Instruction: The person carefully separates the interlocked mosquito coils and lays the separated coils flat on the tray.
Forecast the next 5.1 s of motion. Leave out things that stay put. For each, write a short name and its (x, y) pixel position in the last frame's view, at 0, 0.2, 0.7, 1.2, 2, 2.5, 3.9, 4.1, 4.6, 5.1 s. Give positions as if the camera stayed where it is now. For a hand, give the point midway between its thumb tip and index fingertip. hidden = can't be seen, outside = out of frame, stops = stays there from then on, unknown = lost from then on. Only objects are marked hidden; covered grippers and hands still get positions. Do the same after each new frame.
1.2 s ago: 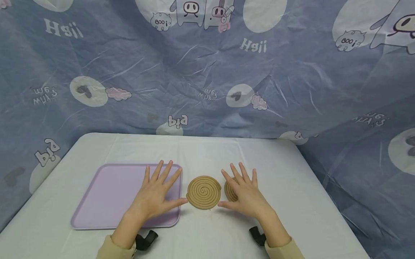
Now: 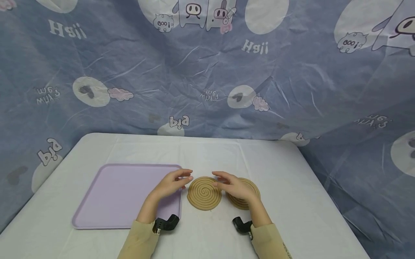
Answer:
tan spiral mosquito coil: (204, 193) (204, 193) (204, 194) (203, 196) (202, 197) (203, 187) (208, 176) (209, 174) stops
tan spiral mosquito coil: (204, 193) (204, 193) (204, 194) (203, 196) (202, 197) (203, 187) (208, 176) (209, 174) stops
left hand: (197, 176) (197, 178) (198, 179) (198, 185) (199, 184) (200, 173) (210, 168) stops
right hand: (218, 179) (219, 179) (219, 180) (220, 180) (218, 186) (220, 177) (214, 168) stops

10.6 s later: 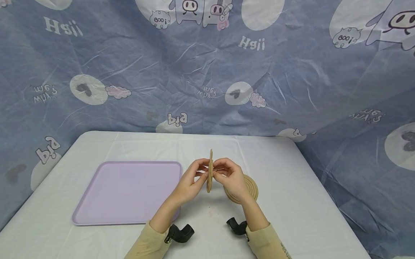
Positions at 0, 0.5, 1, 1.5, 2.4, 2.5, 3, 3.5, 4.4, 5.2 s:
tan spiral mosquito coil: (210, 171) (210, 172) (210, 172) (209, 172) (206, 169) (205, 169) (203, 169) (201, 168) (196, 168) (195, 173)
tan spiral mosquito coil: (210, 171) (211, 172) (212, 171) (215, 168) (218, 163) (219, 164) (220, 164) (220, 165) (217, 173) (222, 178)
left hand: (215, 167) (216, 169) (214, 169) (213, 167) (207, 163) (206, 163) (204, 163) (202, 162) (196, 161) (196, 164)
right hand: (217, 169) (217, 170) (218, 170) (220, 168) (224, 160) (225, 159) (228, 155) (227, 157) (228, 160) (232, 159)

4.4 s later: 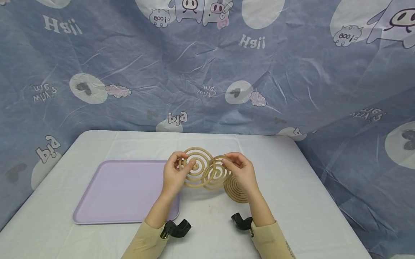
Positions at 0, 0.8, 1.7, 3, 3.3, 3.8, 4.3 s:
tan spiral mosquito coil: (196, 167) (195, 172) (193, 172) (196, 166) (199, 163) (198, 180) (199, 175)
tan spiral mosquito coil: (217, 172) (222, 177) (222, 172) (221, 166) (223, 162) (222, 178) (223, 173)
left hand: (197, 160) (197, 163) (194, 164) (195, 158) (196, 156) (198, 169) (199, 163)
right hand: (229, 158) (233, 158) (236, 164) (236, 158) (238, 155) (233, 169) (233, 163)

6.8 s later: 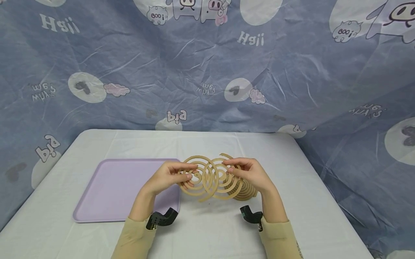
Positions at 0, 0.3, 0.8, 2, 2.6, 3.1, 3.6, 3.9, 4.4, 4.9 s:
tan spiral mosquito coil: (198, 178) (199, 170) (196, 163) (196, 165) (196, 162) (189, 152) (185, 151) (181, 149) (181, 149) (162, 152)
tan spiral mosquito coil: (222, 177) (222, 170) (225, 164) (229, 167) (228, 163) (231, 155) (225, 152) (222, 151) (223, 147) (215, 144)
left hand: (199, 172) (199, 165) (197, 163) (198, 163) (197, 157) (188, 150) (184, 148) (180, 147) (180, 147) (155, 146)
right hand: (231, 167) (232, 160) (235, 157) (240, 159) (240, 156) (246, 149) (244, 153) (239, 155) (239, 151) (226, 153)

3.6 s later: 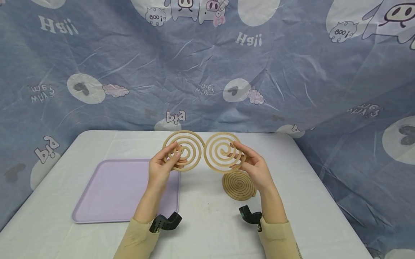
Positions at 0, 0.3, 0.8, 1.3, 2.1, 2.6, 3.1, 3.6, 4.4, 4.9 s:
tan spiral mosquito coil: (184, 151) (180, 149) (180, 150) (160, 152) (123, 154) (115, 161) (117, 164) (117, 165) (114, 170) (116, 174)
tan spiral mosquito coil: (224, 152) (220, 151) (222, 147) (213, 144) (174, 148) (163, 162) (160, 169) (158, 172) (157, 176) (160, 175)
left hand: (183, 148) (179, 147) (179, 147) (154, 146) (115, 148) (109, 155) (110, 159) (110, 159) (109, 163) (110, 168)
right hand: (242, 153) (238, 155) (238, 151) (224, 153) (185, 154) (178, 169) (175, 175) (169, 174) (172, 174) (170, 178)

